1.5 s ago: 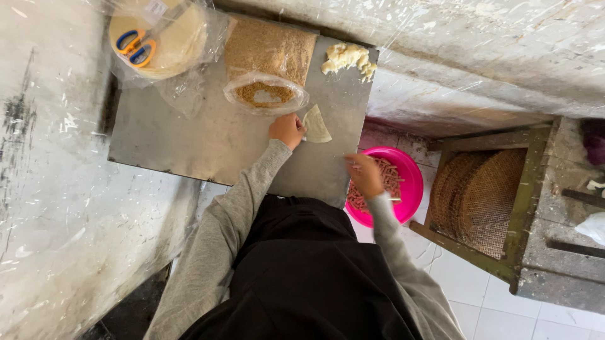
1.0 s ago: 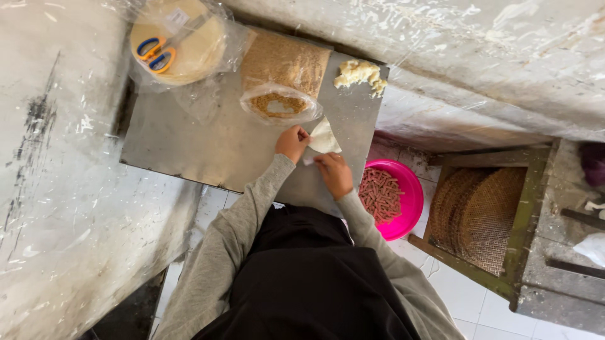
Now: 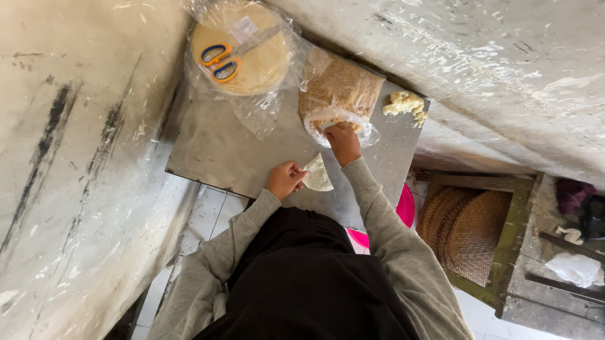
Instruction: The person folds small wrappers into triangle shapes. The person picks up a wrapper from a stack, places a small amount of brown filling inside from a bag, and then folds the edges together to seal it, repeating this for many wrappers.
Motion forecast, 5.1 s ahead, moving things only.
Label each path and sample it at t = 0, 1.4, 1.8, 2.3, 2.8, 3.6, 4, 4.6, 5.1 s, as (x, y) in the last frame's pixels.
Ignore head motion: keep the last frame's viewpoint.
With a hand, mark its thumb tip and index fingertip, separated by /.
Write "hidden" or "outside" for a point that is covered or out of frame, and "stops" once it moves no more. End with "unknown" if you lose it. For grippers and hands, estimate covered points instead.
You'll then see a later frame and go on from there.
pale triangular pastry wrapper: (318, 175) (308, 164) (314, 167) (314, 167) (317, 166) (316, 166) stops
small white plastic scoop: (327, 127) hidden hidden (327, 171) (342, 169) stops
left hand: (305, 174)/(300, 175) (297, 165)/(296, 167) (303, 172)/(298, 164) (303, 173)/(299, 163) (306, 179)/(301, 160) (304, 178)/(308, 172) stops
right hand: (326, 134)/(326, 133) (321, 172)/(318, 171) (331, 171)/(331, 170) (333, 178)/(330, 174) (338, 172)/(342, 166) (325, 175)/(329, 174) (313, 175)/(320, 167) (317, 179)/(314, 171) (311, 179)/(314, 171)

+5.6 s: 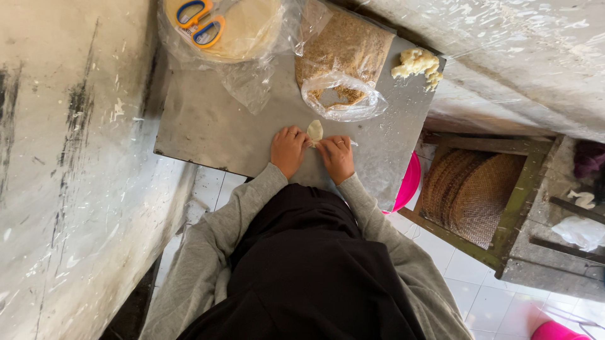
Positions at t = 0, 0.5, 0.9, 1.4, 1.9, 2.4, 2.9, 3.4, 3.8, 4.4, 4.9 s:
pale triangular pastry wrapper: (315, 134) (312, 134) (312, 134) (313, 133) (308, 157) (311, 155) (320, 151) (346, 165) (389, 176) (457, 200) hidden
left hand: (311, 142)/(306, 141) (307, 143)/(305, 140) (306, 140)/(301, 138) (306, 140)/(305, 137) (303, 163)/(300, 158) (301, 152)/(300, 137) (317, 156)/(308, 135) (343, 165)/(342, 159) (392, 181)/(385, 174) (395, 178)/(389, 169) (287, 74)/(258, 31)
right hand: (316, 147)/(319, 142) (319, 146)/(315, 141) (312, 141)/(316, 137) (315, 140)/(316, 137) (309, 162)/(313, 157) (325, 176)/(315, 155) (322, 158)/(327, 148) (354, 171)/(350, 164) (392, 189)/(387, 178) (466, 195)/(474, 189) (357, 163)/(351, 154)

